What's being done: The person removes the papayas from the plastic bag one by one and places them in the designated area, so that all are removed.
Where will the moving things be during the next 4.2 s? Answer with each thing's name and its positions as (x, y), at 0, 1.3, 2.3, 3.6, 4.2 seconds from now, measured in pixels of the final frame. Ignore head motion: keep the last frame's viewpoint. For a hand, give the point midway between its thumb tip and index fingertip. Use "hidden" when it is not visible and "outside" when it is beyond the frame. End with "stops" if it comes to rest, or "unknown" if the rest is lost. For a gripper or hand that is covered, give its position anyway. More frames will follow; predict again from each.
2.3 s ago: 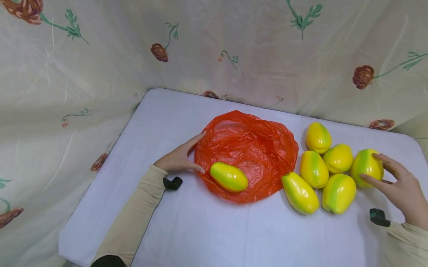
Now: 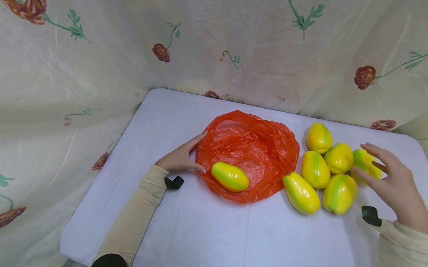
right hand: (350, 153) (281, 163) (253, 171) (236, 175) (232, 178)

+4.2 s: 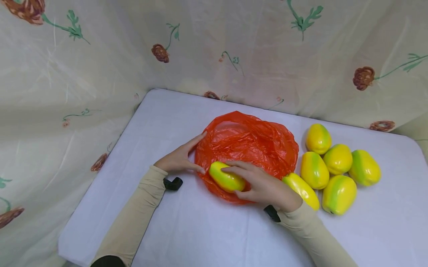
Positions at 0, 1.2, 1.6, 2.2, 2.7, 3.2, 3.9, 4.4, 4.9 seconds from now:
yellow-green papaya: (227, 177) (242, 173) (252, 175) (268, 178) (279, 184) (289, 187) (331, 190) (359, 194) (374, 201)
right hand: (232, 179) (247, 178) (256, 180) (271, 182) (281, 188) (289, 192) (331, 196) (359, 198) (373, 201)

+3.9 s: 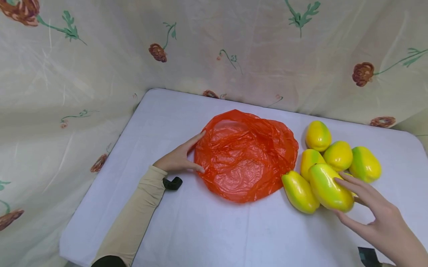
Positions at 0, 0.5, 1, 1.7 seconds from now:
yellow-green papaya: (331, 188) (360, 192) (375, 198) (370, 203)
right hand: (330, 194) (360, 195) (373, 198) (369, 199)

